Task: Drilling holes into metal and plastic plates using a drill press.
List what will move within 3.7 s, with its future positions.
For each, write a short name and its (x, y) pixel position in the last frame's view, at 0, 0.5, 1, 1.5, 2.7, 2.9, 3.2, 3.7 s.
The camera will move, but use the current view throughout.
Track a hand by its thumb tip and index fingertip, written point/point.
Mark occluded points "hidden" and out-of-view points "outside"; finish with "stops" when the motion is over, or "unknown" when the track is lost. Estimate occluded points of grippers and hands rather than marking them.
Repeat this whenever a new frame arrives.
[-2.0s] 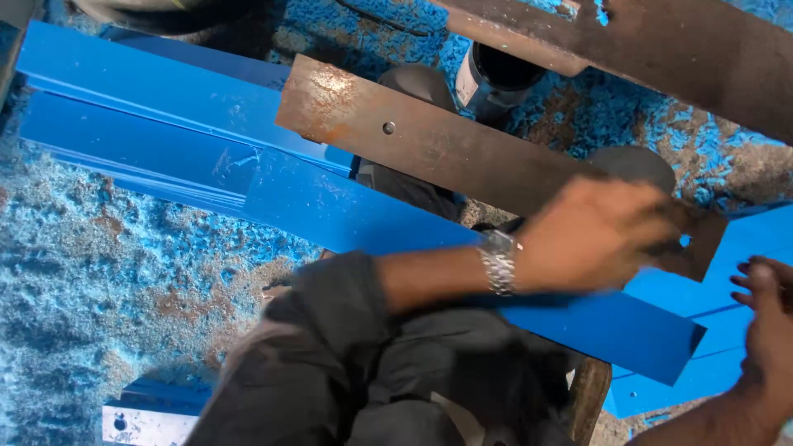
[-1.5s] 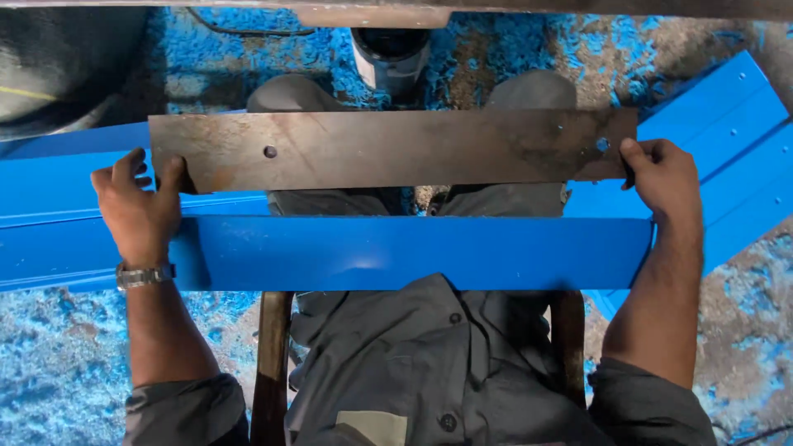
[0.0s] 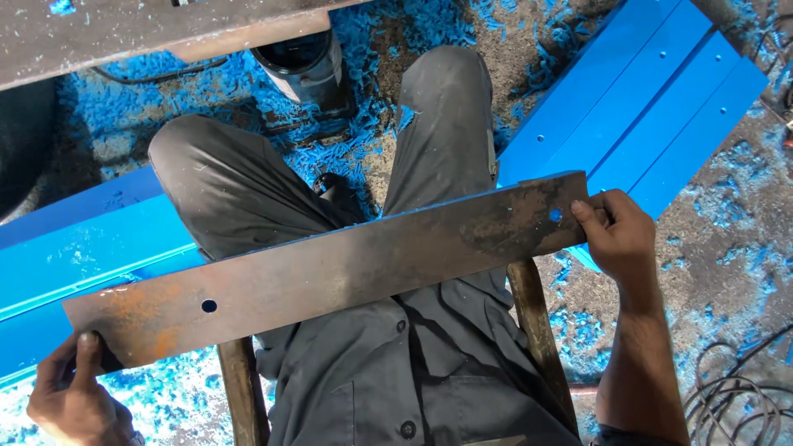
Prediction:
rusty metal template plate with two holes: (341, 269) (409, 243) (410, 234) (368, 245) (200, 217) (176, 224) (179, 221) (188, 201)
left hand: (94, 342)/(81, 336) (131, 317)/(119, 310) (139, 303)/(114, 296) (297, 317)/(293, 249) (172, 312)/(127, 254) (162, 305)/(121, 246) (163, 302)/(123, 243) (194, 288)/(140, 237)
right hand: (577, 206)/(592, 209) (594, 186)/(586, 190) (577, 165)/(568, 179) (592, 165)/(578, 173) outside outside outside outside

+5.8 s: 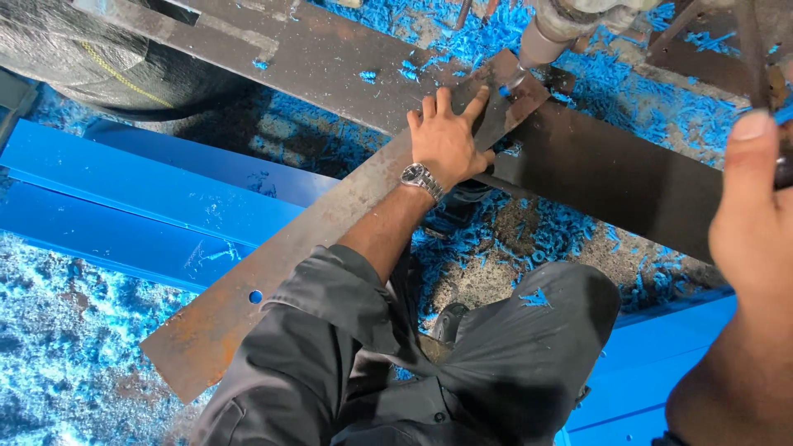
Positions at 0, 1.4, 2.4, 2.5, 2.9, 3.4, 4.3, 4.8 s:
drill press feed handle: (752, 62) (663, 93) (662, 90) (664, 86) (661, 89) (660, 86) (666, 65) (677, 52)
right hand: (747, 171)/(739, 182) (601, 144)/(604, 162) (604, 144)/(608, 161) (610, 141)/(609, 150) (604, 132)/(610, 144) (602, 125)/(611, 135) (611, 93)/(646, 94) (620, 88)/(663, 83)

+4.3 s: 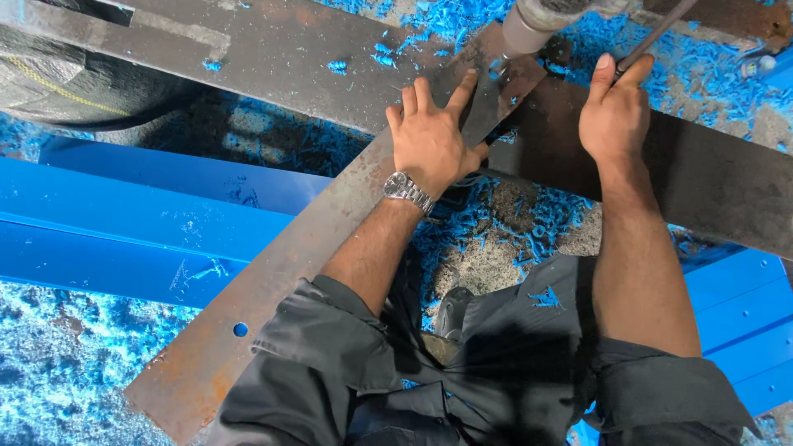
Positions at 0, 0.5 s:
drill press feed handle: (663, 25) (676, 8)
right hand: (603, 61)/(641, 57) (612, 52)/(659, 41)

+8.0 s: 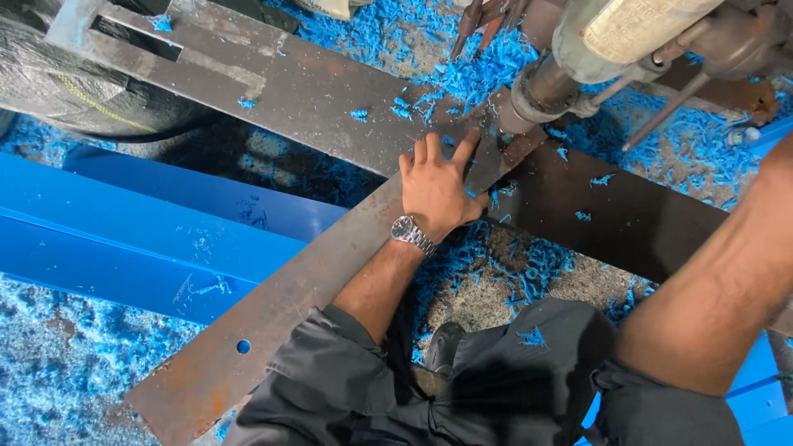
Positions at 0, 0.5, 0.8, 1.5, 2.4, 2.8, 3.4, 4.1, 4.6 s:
rusty metal template plate with two holes: (347, 254) (348, 254) (351, 251) (355, 256) (359, 313) (389, 324) (396, 330) (398, 355) (369, 269)
long blue plastic plate: hidden hidden hidden hidden hidden hidden hidden (375, 397) (355, 282)
drill press feed handle: (731, 56) (768, 90) (777, 98) (688, 149) outside outside hidden hidden hidden
left hand: (482, 201)/(473, 129) (485, 202)/(477, 130) (488, 204)/(481, 130) (490, 202)/(482, 130) (495, 345)/(536, 290) (495, 428)/(559, 390) (483, 442)/(552, 414) outside/(572, 395) (555, 393)/(541, 353)
right hand: (792, 118)/(758, 123) outside/(780, 190) (784, 173)/(773, 197) outside (601, 305)/(609, 294) (602, 392)/(576, 358) (529, 398)/(534, 357) (561, 444)/(560, 417) (546, 395)/(550, 397)

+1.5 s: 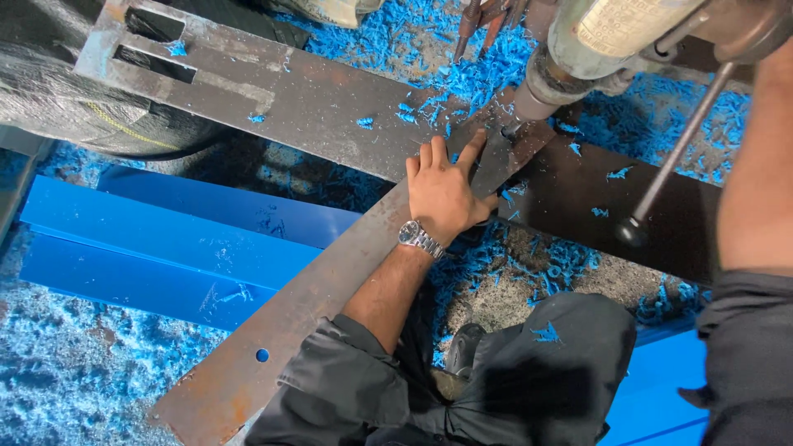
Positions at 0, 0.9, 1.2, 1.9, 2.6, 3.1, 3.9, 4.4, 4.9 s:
rusty metal template plate with two holes: (359, 258) (363, 314) (395, 324) (401, 330) (401, 355) (372, 270) (397, 261) (401, 257) (404, 254)
long blue plastic plate: hidden hidden hidden hidden (380, 396) (360, 284) (382, 286) stops
drill press feed handle: (688, 136) outside stops
left hand: (492, 199)/(480, 127) (502, 343)/(540, 286) (504, 427)/(565, 388) (491, 441)/(558, 412) outside/(580, 393) (566, 390)/(552, 351) (572, 388)/(578, 341) (574, 385)/(575, 335) (575, 381)/(575, 333)
right hand: outside (612, 300)/(620, 289) (617, 389)/(589, 355) (541, 396)/(545, 354) (572, 442)/(571, 415) (559, 394)/(564, 396) (583, 379)/(569, 387) (592, 391)/(572, 388) (585, 382)/(586, 389)

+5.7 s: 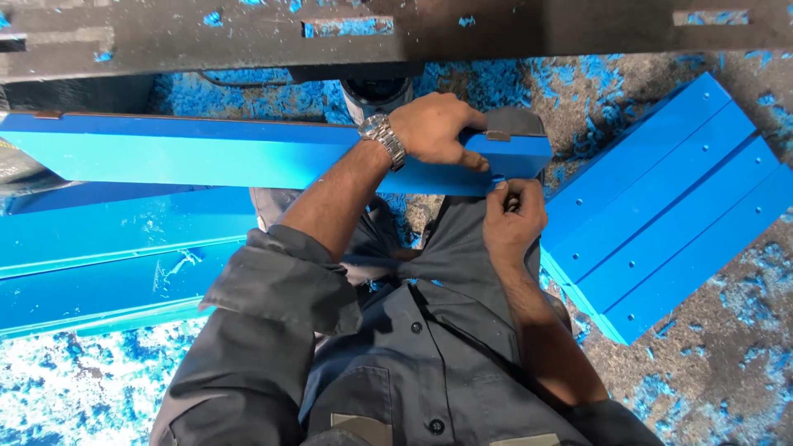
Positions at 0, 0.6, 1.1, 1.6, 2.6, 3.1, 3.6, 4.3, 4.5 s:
rusty metal template plate with two holes: (273, 121) (270, 120) (270, 119) (264, 117) (318, 223) (318, 232) (308, 232) (338, 77) (381, 182)
left hand: (482, 171)/(476, 139) (478, 171)/(474, 136) (477, 167)/(472, 135) (477, 171)/(472, 139) (480, 261)/(495, 238) (190, 276)/(156, 281) (222, 234)/(233, 231) unknown
right hand: (502, 183)/(506, 193) (494, 179)/(507, 190) (493, 179)/(500, 193) (470, 209)/(482, 219) (418, 202)/(422, 178) (407, 184)/(429, 183) (387, 228)/(419, 208) (292, 306)/(299, 247) (347, 245)/(353, 234)

